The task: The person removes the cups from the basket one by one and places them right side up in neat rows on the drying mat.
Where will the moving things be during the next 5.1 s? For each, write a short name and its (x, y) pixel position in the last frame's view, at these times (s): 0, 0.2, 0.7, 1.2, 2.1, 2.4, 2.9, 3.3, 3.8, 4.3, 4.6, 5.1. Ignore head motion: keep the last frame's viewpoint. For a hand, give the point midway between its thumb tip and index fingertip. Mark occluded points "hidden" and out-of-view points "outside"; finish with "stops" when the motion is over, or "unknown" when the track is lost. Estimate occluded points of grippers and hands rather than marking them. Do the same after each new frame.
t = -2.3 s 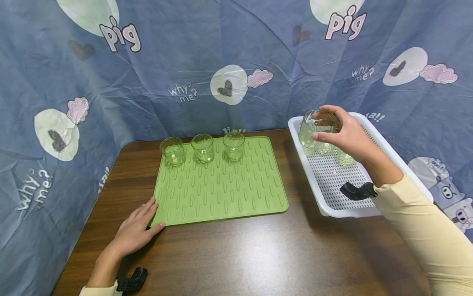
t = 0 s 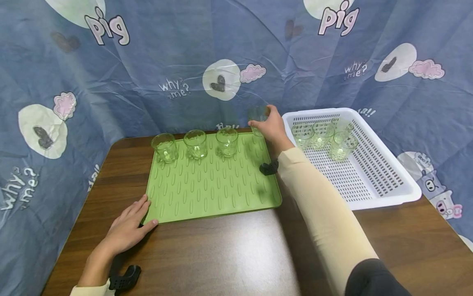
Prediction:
clear green glass cup: (258, 122) (258, 122) (255, 128) (255, 136) stops
right hand: (251, 114) (251, 115) (248, 120) (248, 128) (249, 131) (249, 131) (248, 131) (249, 131) (249, 130) (250, 112) (255, 100) (291, 99)

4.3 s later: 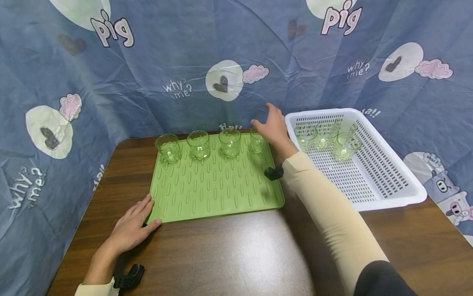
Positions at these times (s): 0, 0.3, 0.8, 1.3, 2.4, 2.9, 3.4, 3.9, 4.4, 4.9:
right hand: (253, 112) (258, 100) (294, 99) (316, 114) (308, 125) (303, 127) (300, 132) (297, 133) stops

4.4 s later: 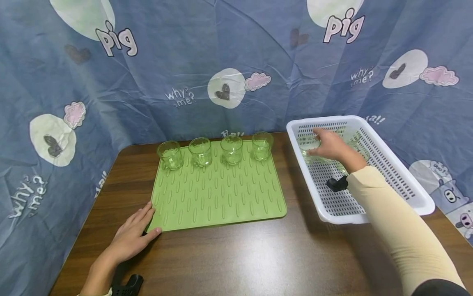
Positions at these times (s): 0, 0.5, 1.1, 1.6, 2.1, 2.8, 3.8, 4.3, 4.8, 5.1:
clear green glass cup: (308, 145) (308, 146) (308, 146) (308, 145) (308, 143) (315, 126) (285, 126) (243, 153) (211, 167) (200, 171)
right hand: (302, 141) (300, 143) (300, 142) (300, 141) (299, 139) (306, 122) (275, 121) (234, 151) (203, 167) (192, 171)

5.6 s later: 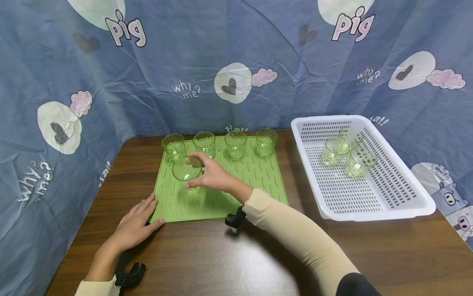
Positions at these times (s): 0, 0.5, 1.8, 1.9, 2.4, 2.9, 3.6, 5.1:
clear green glass cup: (188, 173) (179, 177) (167, 189) stops
right hand: (180, 170) (170, 173) (158, 184) (158, 184) (159, 185) (168, 180) (188, 170) (344, 130)

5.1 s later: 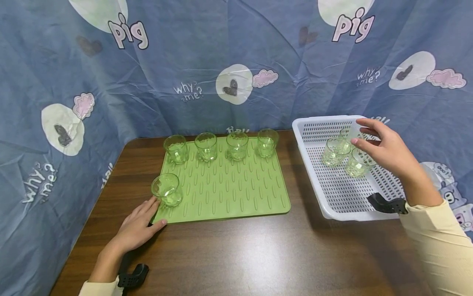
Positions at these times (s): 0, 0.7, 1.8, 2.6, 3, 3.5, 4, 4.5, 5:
clear green glass cup: (360, 162) (360, 162) (359, 162) (359, 162) (364, 156) (383, 133) (386, 126) (372, 125) (334, 125)
right hand: (345, 130) (351, 142) (349, 155) (347, 156) (351, 150) (373, 127) (379, 118) (362, 118) (319, 120)

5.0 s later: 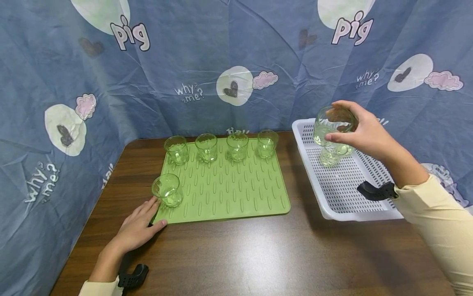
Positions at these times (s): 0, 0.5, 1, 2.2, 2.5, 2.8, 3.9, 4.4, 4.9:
clear green glass cup: (333, 126) (284, 136) (246, 147) (221, 163) (212, 169) (205, 182) (204, 189) stops
right hand: (318, 122) (271, 134) (235, 149) (209, 161) (201, 168) (195, 177) (193, 183) stops

